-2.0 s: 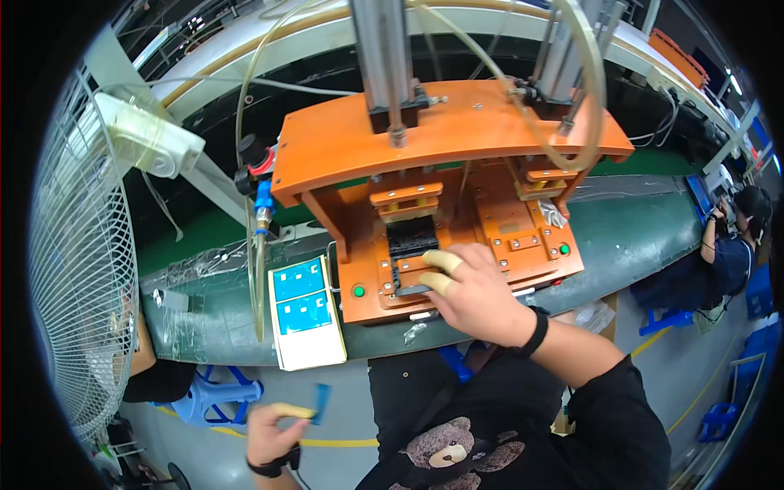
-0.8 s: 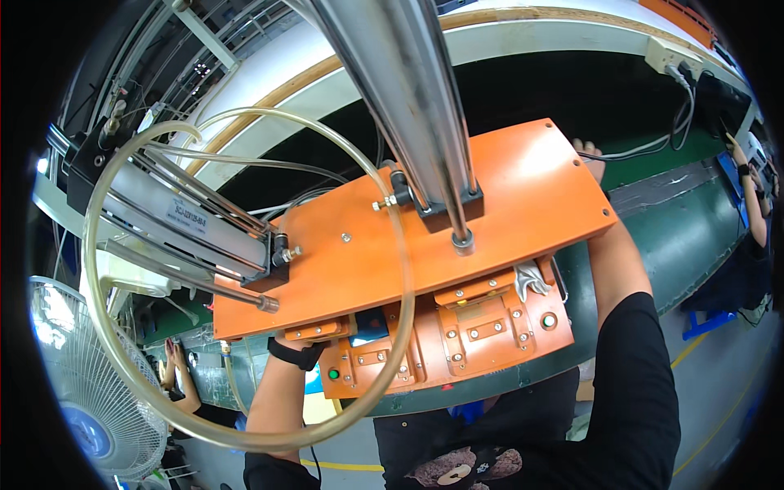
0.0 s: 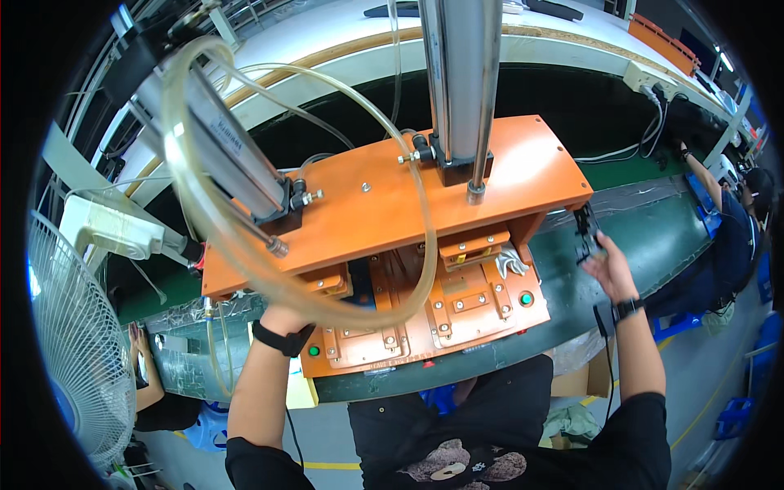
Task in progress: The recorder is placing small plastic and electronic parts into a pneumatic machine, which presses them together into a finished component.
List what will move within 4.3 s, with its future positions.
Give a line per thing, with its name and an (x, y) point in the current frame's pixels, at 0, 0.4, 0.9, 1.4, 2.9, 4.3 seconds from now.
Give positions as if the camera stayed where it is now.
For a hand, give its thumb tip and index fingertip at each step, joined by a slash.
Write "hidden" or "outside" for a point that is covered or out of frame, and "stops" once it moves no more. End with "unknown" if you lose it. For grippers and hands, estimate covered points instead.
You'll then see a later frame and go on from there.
black plastic frame: (584, 233) (606, 311) (422, 360) (368, 300) (387, 312) (377, 314)
blue adhesive film: (270, 370) (270, 370) (270, 370) (270, 370) (270, 370) (340, 415)
left hand: (337, 284)/(335, 274) (343, 319)/(335, 291) (404, 445)/(409, 409) (351, 349)/(354, 311) (313, 370)/(299, 354) (317, 404)/(316, 383)
right hand: (603, 235)/(593, 240) (596, 361)/(582, 338) (440, 425)/(402, 402) (430, 391)/(414, 381) (338, 415)/(331, 400) (408, 355)/(401, 342)

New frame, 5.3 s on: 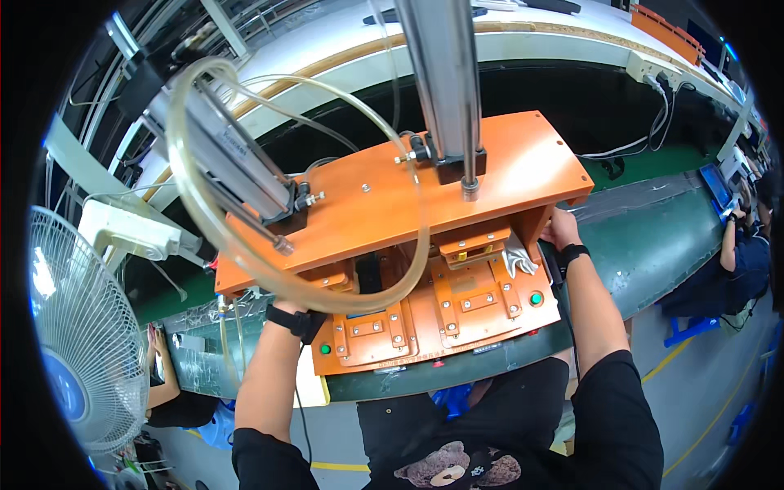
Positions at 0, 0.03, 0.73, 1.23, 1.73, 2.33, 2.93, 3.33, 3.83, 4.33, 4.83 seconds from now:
black plastic frame: (609, 165) (609, 165) (609, 165) (585, 167) (592, 194) (408, 386) (355, 328) (364, 319) stops
yellow backing sheet: (309, 377) (309, 377) (309, 377) (309, 377) (309, 377) (309, 377) (309, 377) (309, 377) (309, 377) (309, 377) (288, 352)
left hand: (335, 267)/(324, 246) (335, 268)/(323, 246) (349, 358)/(337, 323) (353, 377)/(325, 339) (341, 371)/(320, 331) (422, 451)/(425, 410) (361, 353)/(363, 310) (362, 348)/(366, 310) (346, 376)/(326, 330) (333, 389)/(305, 363) (296, 377)/(299, 375)
right hand: (549, 206)/(542, 212) (549, 207)/(542, 212) (540, 209)/(537, 209) (578, 187)/(590, 181) (607, 214)/(602, 220) (458, 446)/(421, 404) (440, 400)/(428, 369) (436, 418)/(422, 397) (430, 426)/(418, 405) (417, 425)/(405, 407) (400, 431)/(385, 413)

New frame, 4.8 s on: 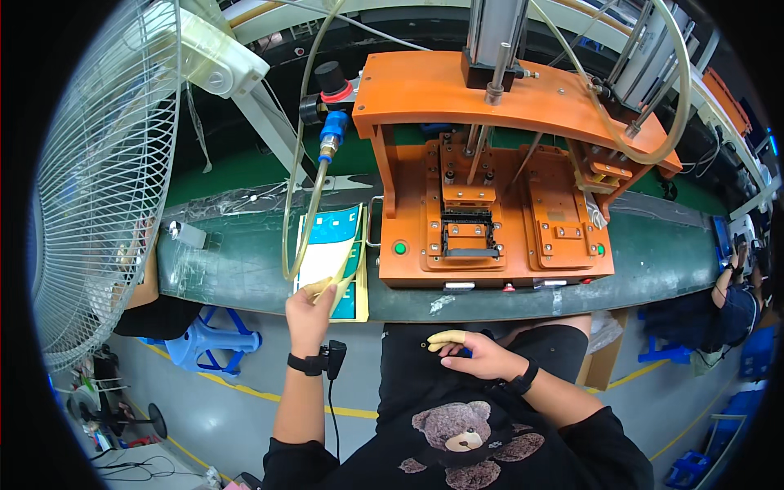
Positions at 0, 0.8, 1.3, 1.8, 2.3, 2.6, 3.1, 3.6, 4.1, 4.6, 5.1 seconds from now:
black plastic frame: (468, 233) (468, 233) (468, 233) (468, 233) (468, 233) (469, 216) (659, 250) hidden hidden hidden hidden
black plastic frame: hidden hidden hidden hidden hidden hidden hidden hidden hidden (647, 223) (547, 284)
blue adhesive film: (332, 227) (373, 317) (435, 319) (496, 338) (499, 336) (470, 336) (439, 227) (441, 205) (448, 215) (457, 200) (481, 196)
yellow backing sheet: (327, 255) (398, 344) (460, 338) (573, 426) hidden hidden hidden hidden hidden hidden hidden
left hand: (328, 287)/(329, 285) (428, 381)/(421, 356) (414, 337)/(416, 330) (463, 348)/(467, 341) (469, 343)/(475, 333) (441, 330)/(444, 317) (416, 180)/(414, 164) (421, 160)/(419, 144) (429, 161)/(427, 147) (440, 203)/(441, 181) (486, 363)/(505, 298)
right hand: (445, 362)/(430, 340) (415, 323)/(401, 321) (485, 349)/(480, 340) (567, 439)/(564, 442) (552, 316)/(564, 292) (478, 258)/(478, 234) (687, 296)/(682, 283) (605, 177)/(596, 179) (604, 164)/(620, 163) (658, 246)/(639, 244) (559, 359)/(515, 314)

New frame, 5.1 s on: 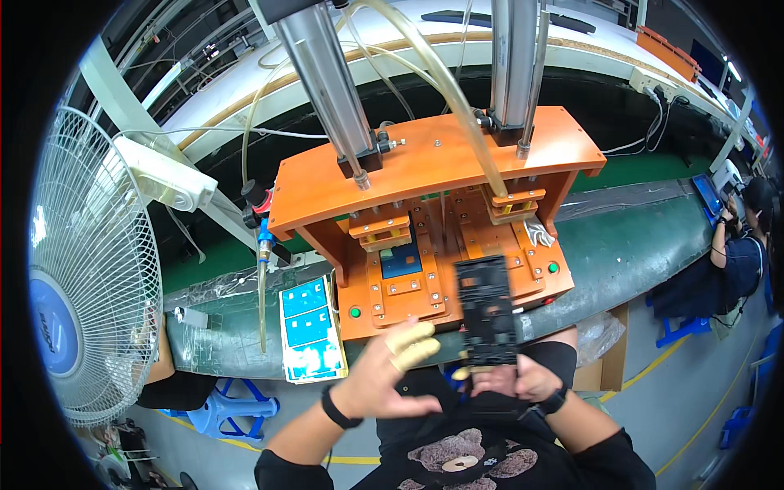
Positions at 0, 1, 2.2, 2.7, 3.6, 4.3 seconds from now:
black plastic frame: (488, 321) (401, 281) (397, 285) (397, 285) (397, 285) (611, 270)
blue adhesive film: (399, 258) hidden hidden hidden hidden (602, 268)
blue adhesive film: (315, 360) (315, 360) (315, 360) (315, 360) (267, 402) (398, 293)
left hand: (436, 403)/(436, 345) (390, 316)/(405, 274) (368, 356)/(352, 316) (346, 370)/(331, 352) (249, 406)/(244, 396) (373, 258)/(369, 241)
right hand: (515, 388)/(470, 353) (458, 346)/(425, 339) (429, 387)/(413, 372) (370, 396)/(358, 377) (405, 347)/(395, 321) (652, 279)/(645, 269)

